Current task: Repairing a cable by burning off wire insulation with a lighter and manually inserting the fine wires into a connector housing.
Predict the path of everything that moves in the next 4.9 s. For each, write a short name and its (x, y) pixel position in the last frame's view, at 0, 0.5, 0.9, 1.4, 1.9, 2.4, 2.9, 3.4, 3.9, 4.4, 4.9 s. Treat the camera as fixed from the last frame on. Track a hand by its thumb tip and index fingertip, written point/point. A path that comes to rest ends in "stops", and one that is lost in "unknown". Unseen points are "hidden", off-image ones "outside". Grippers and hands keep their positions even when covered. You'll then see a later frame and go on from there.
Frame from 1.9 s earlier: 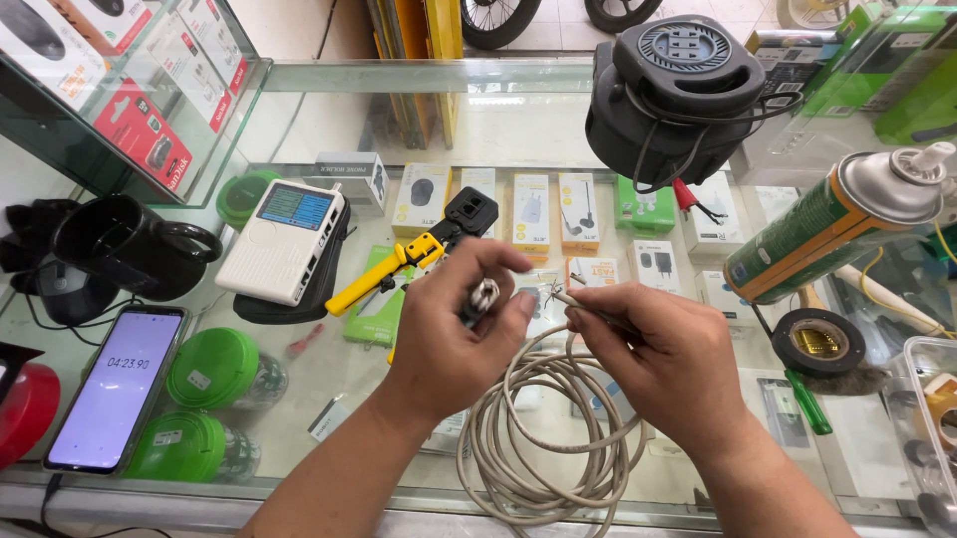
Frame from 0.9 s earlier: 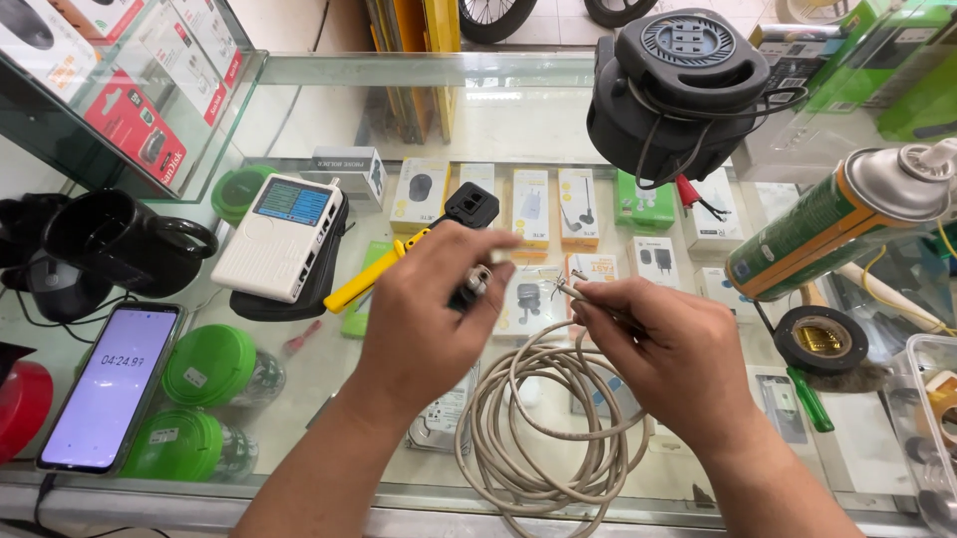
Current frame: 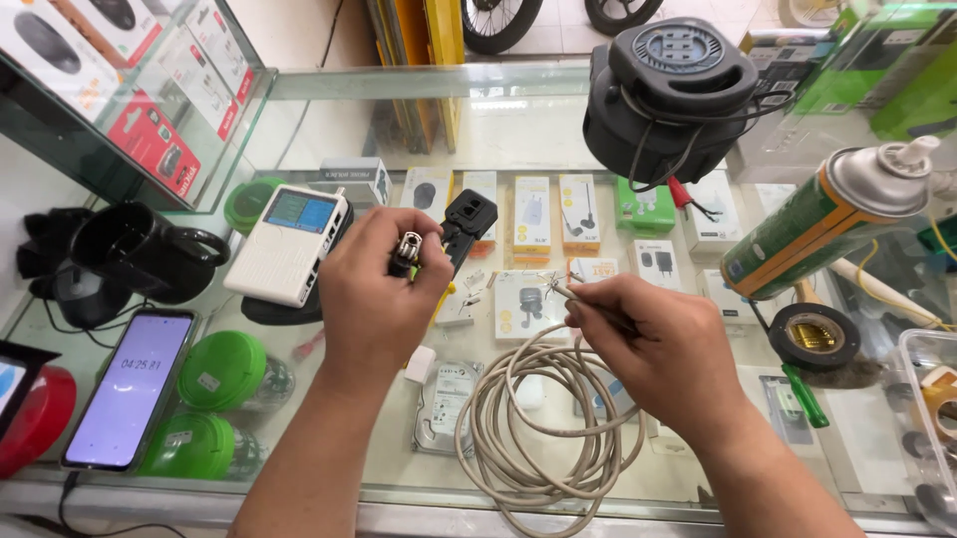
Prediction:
dark lighter with metal top: (405, 254) (495, 274) (511, 312) (505, 308) (506, 309) (506, 308) (462, 273) (503, 329) (407, 260) (454, 282) (474, 301)
left hand: (425, 239)/(429, 233) (522, 271)/(544, 248) (513, 283)/(494, 323) (499, 284)/(507, 311) (500, 280)/(510, 312) (498, 275)/(518, 306) (492, 273)/(488, 268) (520, 287)/(526, 281) (430, 233)/(454, 235) (483, 277)/(475, 281) (514, 280)/(517, 265)
right hand: (574, 313)/(575, 295) (589, 294)/(579, 291) (572, 313)/(566, 298) (562, 320)/(559, 307) (561, 319)/(559, 306) (563, 319)/(560, 304) (572, 308)/(563, 299) (565, 313)/(559, 309) (574, 308)/(566, 299) (578, 301)/(572, 292) (589, 298)/(586, 290)

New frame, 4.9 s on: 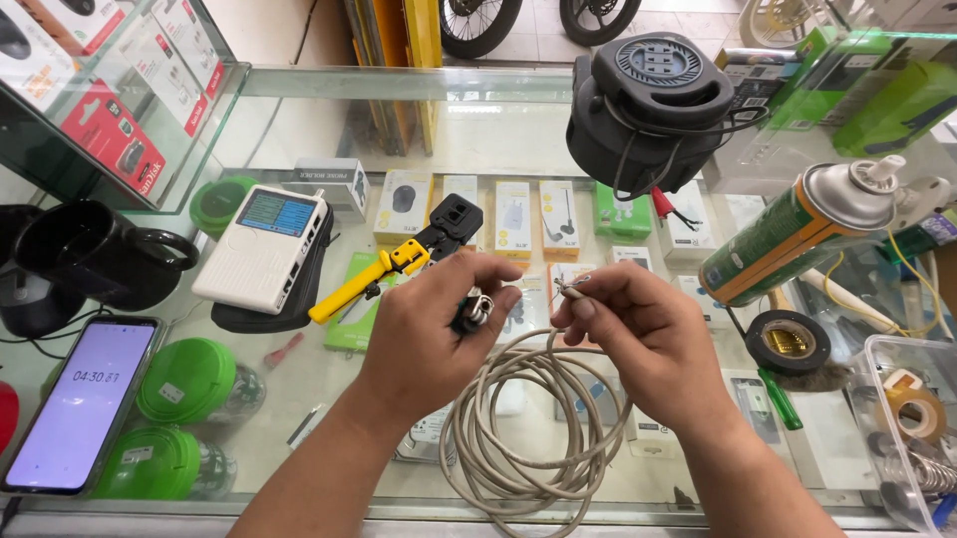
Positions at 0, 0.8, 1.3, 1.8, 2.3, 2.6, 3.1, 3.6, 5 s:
dark lighter with metal top: (471, 312) (488, 347) (474, 327) (499, 368) (507, 368) (507, 378) (506, 382) (506, 388) (495, 370)
coiled grey network cable: (538, 423) (530, 433) (529, 418) (536, 432) (532, 446) (535, 444) (528, 457) stops
left hand: (512, 292)/(514, 276) (546, 347)/(543, 349) (527, 319)/(540, 300) (564, 350)/(554, 337) (569, 365)/(565, 361) (560, 350)/(553, 355) (561, 341)/(553, 340) (557, 336)/(553, 319) (551, 348)/(567, 322)
right hand: (583, 308)/(580, 301) (564, 354)/(559, 358) (572, 349)/(559, 348) (604, 321)/(584, 321) (593, 327)/(578, 332) (590, 330)/(577, 333) (584, 334)/(577, 325) (579, 343)/(579, 327) (610, 362)/(598, 362)

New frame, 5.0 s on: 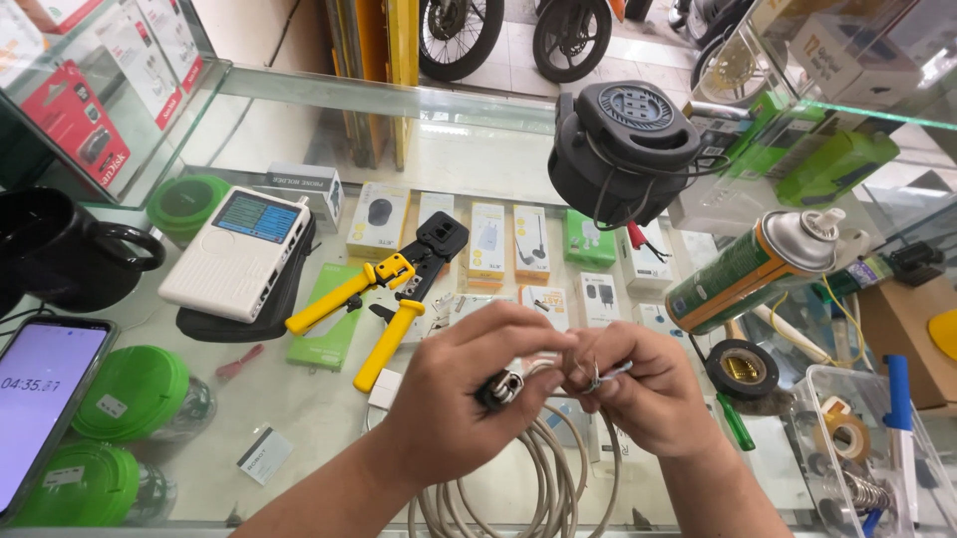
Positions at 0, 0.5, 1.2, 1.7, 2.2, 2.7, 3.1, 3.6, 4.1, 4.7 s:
dark lighter with metal top: (498, 390) (507, 409) (491, 393) (507, 420) (509, 417) (495, 382) (493, 377) (502, 391) (488, 403) (476, 375)
left hand: (553, 369)/(570, 346) (553, 403)/(553, 404) (555, 377)/(550, 376) (556, 391)/(581, 380) (560, 386)/(556, 384) (568, 395)/(569, 386) (565, 390)/(558, 392) (562, 392)/(568, 386) (560, 419)/(559, 407) (539, 369)/(553, 372)
right hand: (605, 385)/(589, 385) (600, 401)/(582, 405) (581, 397)/(580, 396) (581, 394)/(579, 401) (580, 389)/(574, 386) (589, 399)/(583, 405) (585, 401)/(579, 407) (581, 406)/(587, 409) (566, 421)/(576, 433) (581, 406)/(570, 416)

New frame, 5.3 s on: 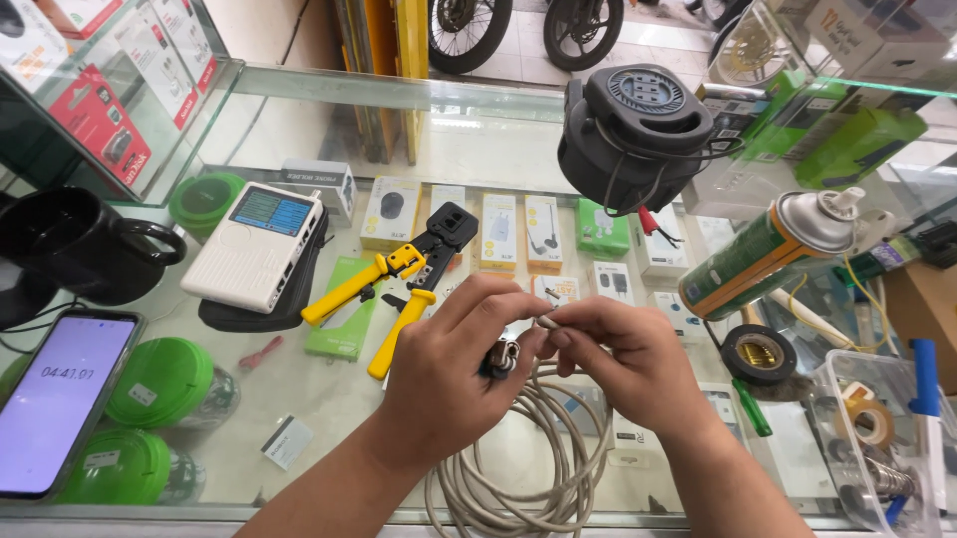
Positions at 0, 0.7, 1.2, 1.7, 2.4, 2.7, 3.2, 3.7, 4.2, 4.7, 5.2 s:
dark lighter with metal top: (499, 359) (502, 362) (490, 369) (472, 370) (485, 348) (476, 312) (515, 300) (495, 314) (492, 311) (508, 320) (509, 336)
coiled grey network cable: (520, 460) (524, 437) (537, 390) (524, 321) (533, 322) (555, 340) (567, 313) (554, 300) stops
left hand: (534, 329)/(545, 307) (538, 324)/(537, 323) (538, 337)/(539, 327) (517, 350)/(523, 342) (535, 329)/(529, 342) (533, 319)/(515, 291) (564, 278)/(554, 315) (548, 310)/(554, 293) (542, 310)/(543, 303) (543, 302)/(529, 306) (507, 325)/(525, 318)
right hand: (560, 337)/(552, 327) (579, 324)/(578, 324) (564, 346)/(549, 343) (553, 363)/(556, 358) (548, 350)/(552, 347) (565, 336)/(565, 334) (557, 317)/(549, 320) (567, 323)/(570, 328) (560, 331)/(570, 337) (553, 337)/(561, 339) (553, 327)/(554, 330)

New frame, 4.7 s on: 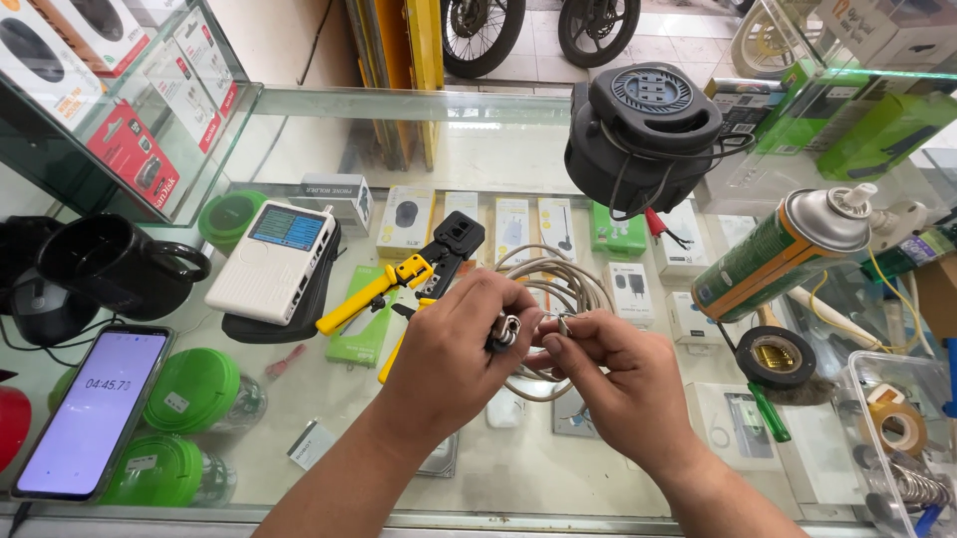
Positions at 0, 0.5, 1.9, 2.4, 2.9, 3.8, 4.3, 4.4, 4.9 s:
dark lighter with metal top: (502, 332) (506, 347) (499, 295) (509, 356) stops
coiled grey network cable: (547, 311) (547, 311) (532, 312) (510, 298) stops
left hand: (536, 313)/(523, 317) (505, 335)/(520, 329) (511, 301)/(520, 279) (522, 322)/(510, 377) (503, 324)/(509, 378) (500, 318)/(522, 325) (497, 324)/(522, 341) (500, 328)/(522, 345) (503, 324)/(524, 337)
right hand: (552, 346)/(561, 347) (553, 336)/(555, 339) (578, 322)/(571, 306) (566, 343)/(566, 342) (561, 347)/(560, 353) stops

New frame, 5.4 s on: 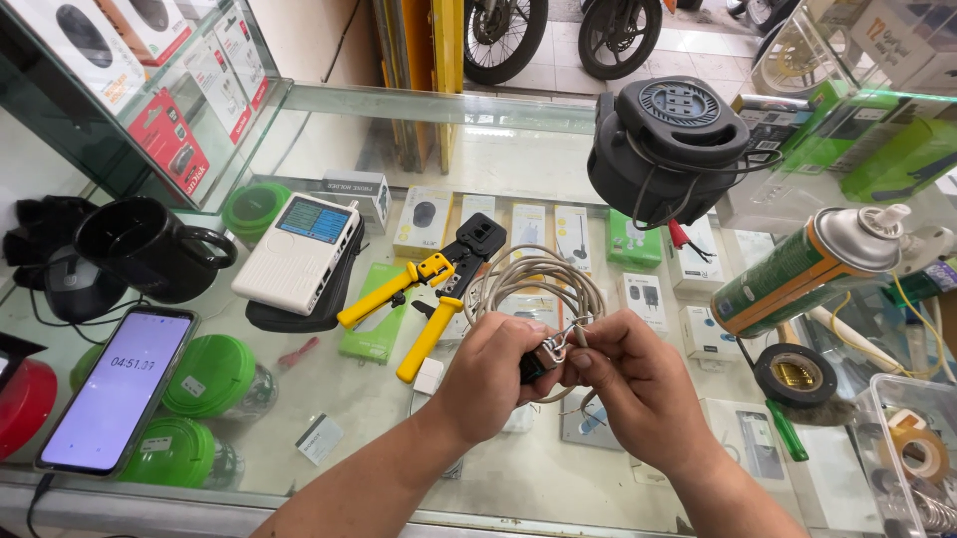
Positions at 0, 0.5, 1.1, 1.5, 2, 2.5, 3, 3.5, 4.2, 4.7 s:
dark lighter with metal top: (540, 360) (541, 359) (509, 330) (492, 322) (547, 364) (468, 304) (505, 342) (523, 366) (428, 283) (525, 304)
coiled grey network cable: (535, 308) (536, 308) (544, 319) (550, 341) (564, 346) (552, 357) (563, 355) (565, 344) (548, 353) (568, 353)
left hand: (535, 327)/(543, 365) (533, 326)/(549, 339) (481, 277)/(528, 327) (535, 311)/(539, 293) (567, 332)/(569, 306) (492, 285)/(496, 276) (549, 310)/(558, 269) (554, 327)/(566, 324) (450, 253)/(459, 253) (517, 291)/(541, 312)
right hand: (583, 352)/(581, 355) (586, 351)/(581, 352) (596, 350)/(597, 354) (601, 374)/(613, 369) (585, 366)/(601, 364) (609, 348)/(627, 365) (595, 357)/(606, 363) (579, 370)/(588, 369) (610, 346)/(581, 355) (595, 362)/(576, 376)

